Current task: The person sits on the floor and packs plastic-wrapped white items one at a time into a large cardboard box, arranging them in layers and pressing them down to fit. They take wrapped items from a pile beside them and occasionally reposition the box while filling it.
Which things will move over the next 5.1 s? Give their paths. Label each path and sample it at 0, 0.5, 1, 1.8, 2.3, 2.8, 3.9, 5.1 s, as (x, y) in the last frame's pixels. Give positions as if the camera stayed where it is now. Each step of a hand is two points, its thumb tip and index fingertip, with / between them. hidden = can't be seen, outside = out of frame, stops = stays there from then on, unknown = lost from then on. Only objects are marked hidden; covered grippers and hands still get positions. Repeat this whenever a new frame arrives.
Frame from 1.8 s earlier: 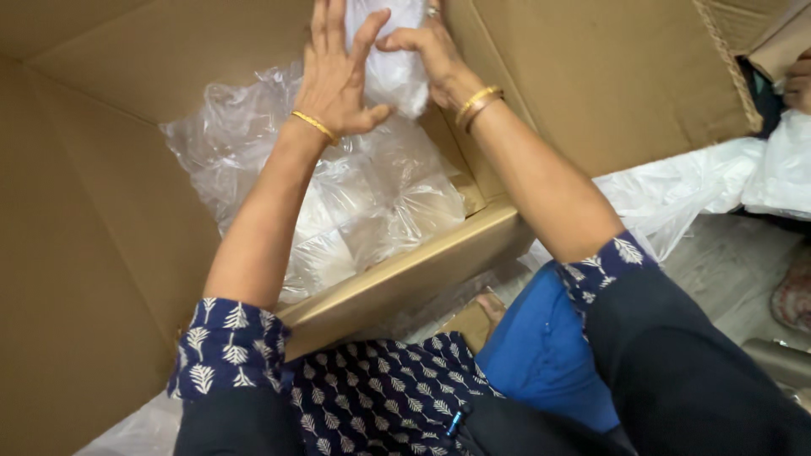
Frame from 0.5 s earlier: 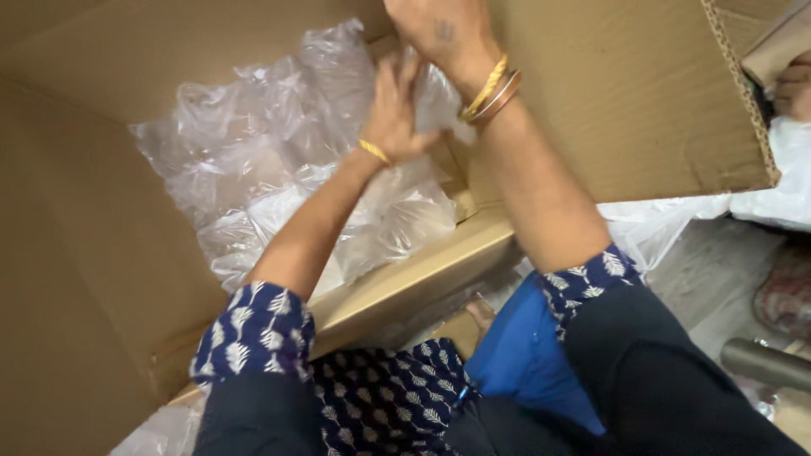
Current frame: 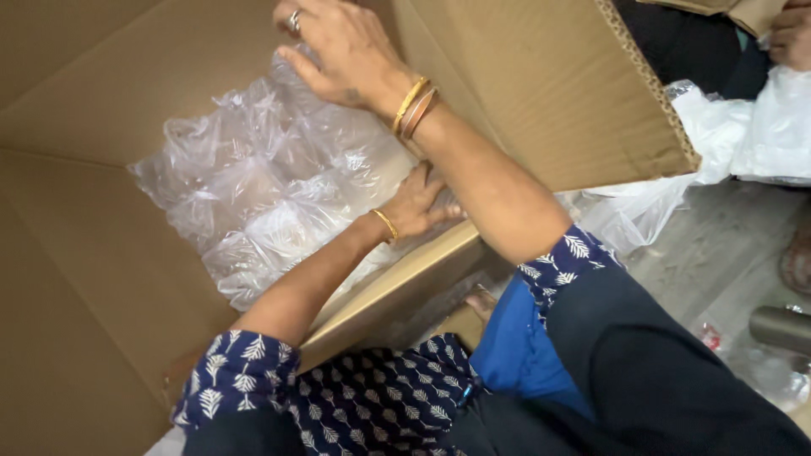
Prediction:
plastic-wrapped white item: hidden hidden hidden outside outside (275, 403) (275, 432) outside
plastic-wrapped white item: hidden hidden hidden hidden (161, 350) (161, 350) (176, 360) outside
left hand: (457, 212)/(453, 165) (450, 191)/(455, 153) (459, 180)/(459, 150) outside (166, 445)/outside (304, 384)/(267, 400) (323, 400)/(283, 413) (334, 405)/(288, 402)
right hand: (287, 56)/(289, 30) (283, 75)/(277, 47) (307, 104)/(303, 92) (250, 363)/(230, 378) (237, 360)/(221, 343) (196, 350)/(149, 328) (211, 354)/(176, 320) outside

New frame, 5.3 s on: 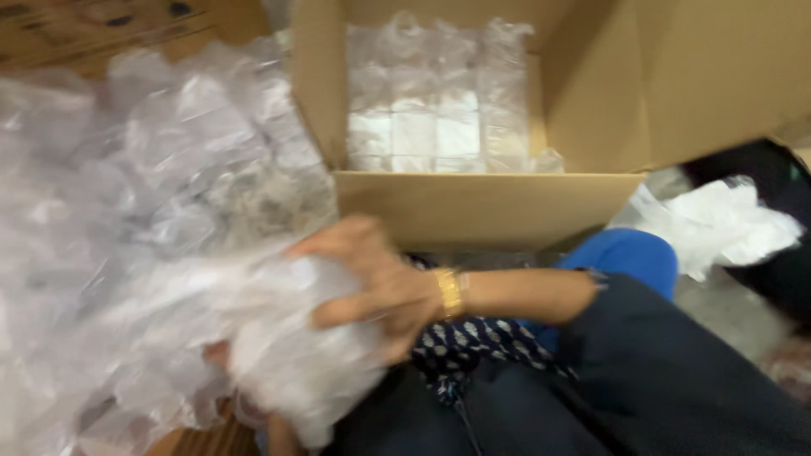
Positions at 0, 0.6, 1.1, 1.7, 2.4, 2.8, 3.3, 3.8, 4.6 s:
plastic-wrapped white item: (304, 285) (503, 93) (580, 63) stops
plastic-wrapped white item: (304, 342) (641, 67) (593, 68) (632, 62) (627, 61) (625, 42) (551, 64) (514, 105) (506, 114)
plastic-wrapped white item: hidden (589, 82) (552, 81) (519, 138) (510, 155) (524, 149) hidden hidden hidden
left hand: (287, 306)/(218, 303) (457, 120)/(405, 58) (496, 100)/(497, 14) (530, 129)/(533, 113) (523, 132)/(531, 105) (516, 133)/(525, 102) (537, 85)/(547, 50) (514, 113)/(520, 91) (521, 120)/(517, 86)
right hand: (380, 362)/(335, 320) (588, 115)/(626, 67) (584, 105)/(573, 89) (607, 121)/(653, 68) (601, 119)/(648, 70) (590, 89)/(634, 51) (594, 71)/(624, 36) (594, 73)/(610, 47) (588, 74)/(592, 57)

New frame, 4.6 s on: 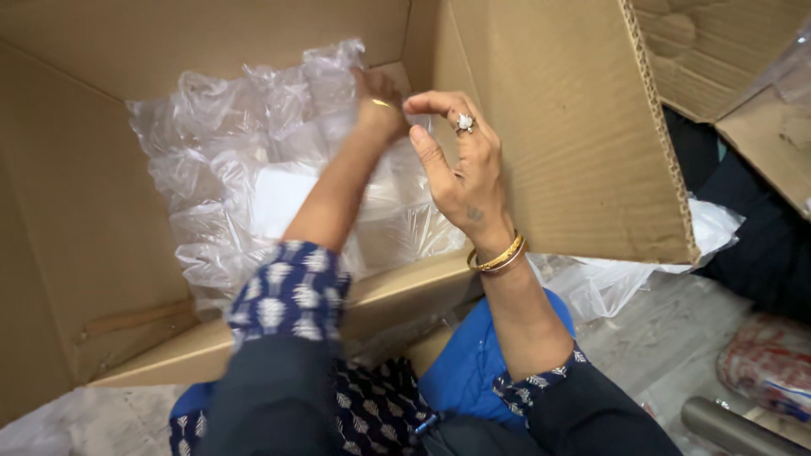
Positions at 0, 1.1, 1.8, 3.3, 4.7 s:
plastic-wrapped white item: (285, 200) (153, 136) (179, 123) (225, 107) hidden
plastic-wrapped white item: (393, 133) (408, 121) hidden hidden hidden
left hand: (416, 130)/(404, 87) (225, 129)/(167, 112) (262, 145)/(220, 95) (436, 226)/(432, 180) (532, 200)/(534, 182)
right hand: (420, 129)/(418, 108) (342, 221)/(290, 164) (405, 72)/(386, 10) (407, 111)/(409, 102) (523, 266)/(535, 223)

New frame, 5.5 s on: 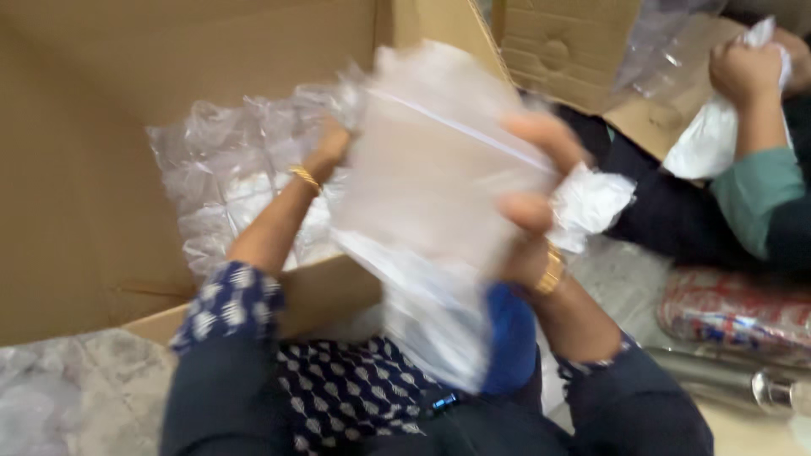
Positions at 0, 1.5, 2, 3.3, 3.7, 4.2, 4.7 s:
plastic-wrapped white item: (437, 203) (354, 78) (360, 87) stops
plastic-wrapped white item: hidden hidden hidden (408, 295) (327, 213) (350, 175) (326, 176)
left hand: (370, 136)/(346, 113) (373, 92)/(360, 58) (377, 139)/(375, 115) (383, 288)/(375, 249) (320, 222)/(327, 190) (363, 200)/(363, 166) (349, 232)/(314, 138)
right hand: (440, 236)/(515, 175) (338, 94)/(356, 63) (324, 167)/(321, 137) (479, 332)/(502, 321) (447, 287)/(437, 261) (522, 245)/(542, 225) (379, 311)/(390, 272)

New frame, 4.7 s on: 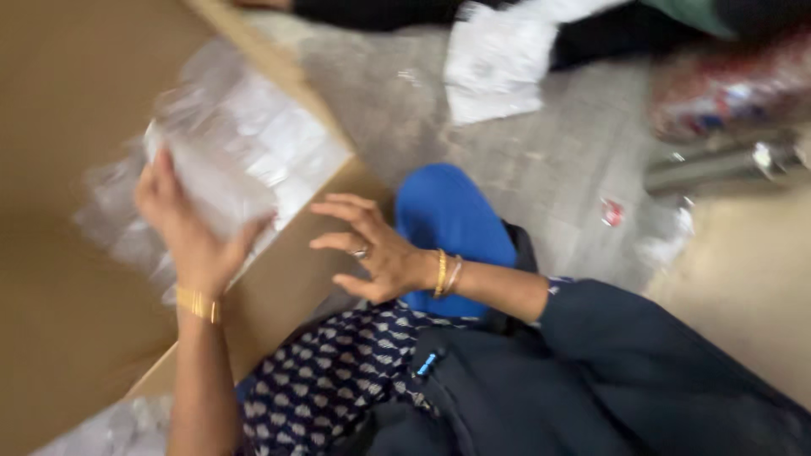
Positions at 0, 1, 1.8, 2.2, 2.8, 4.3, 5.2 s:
plastic-wrapped white item: hidden hidden hidden outside (183, 424) outside (192, 128)
plastic-wrapped white item: hidden hidden (174, 311) (173, 313) (164, 372) (290, 354) (292, 318)
left hand: (275, 222)/(172, 160) outside (252, 420)/(232, 447) (264, 435)/outside (214, 403)/(195, 424) outside (183, 141)/(182, 136)
right hand: (342, 277)/(322, 242) (243, 399)/(226, 412) (205, 420)/(168, 427) (218, 358)/(158, 341) (206, 374)/(158, 364) (346, 348)/(308, 339) (359, 323)/(308, 320)

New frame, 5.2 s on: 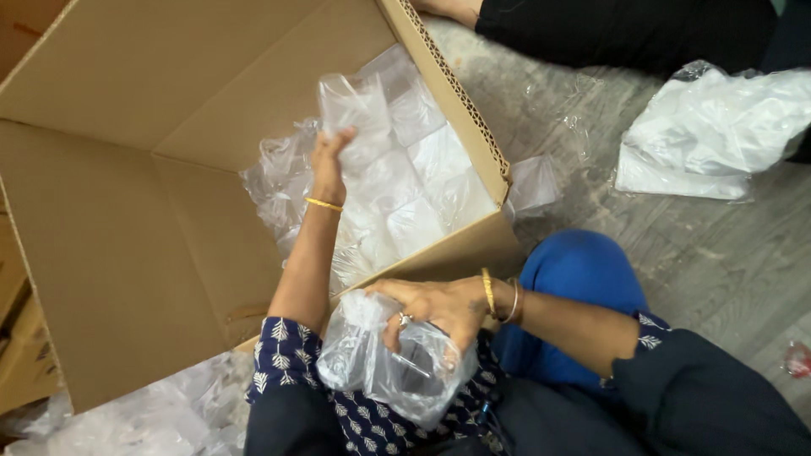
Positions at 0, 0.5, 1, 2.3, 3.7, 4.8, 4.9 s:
plastic-wrapped white item: (355, 117) (343, 113) (338, 123) (349, 94) stops
plastic-wrapped white item: (395, 358) (391, 342) (392, 349) (397, 255) hidden hidden hidden
plastic-wrapped white item: (532, 186) (532, 186) (532, 186) (532, 186) (532, 186) (510, 216) (436, 243)
left hand: (345, 129)/(344, 122) (337, 106)/(325, 127) (355, 140)/(310, 133) (319, 230)/(313, 196) (352, 204)/(327, 159) (440, 341)/(362, 289) (436, 292)/(377, 225)
right hand: (452, 378)/(403, 350) (449, 373)/(402, 338) (447, 379)/(400, 343) (413, 281)/(406, 220) (459, 262)/(469, 263) (542, 240)/(575, 210) (467, 277)/(474, 233)

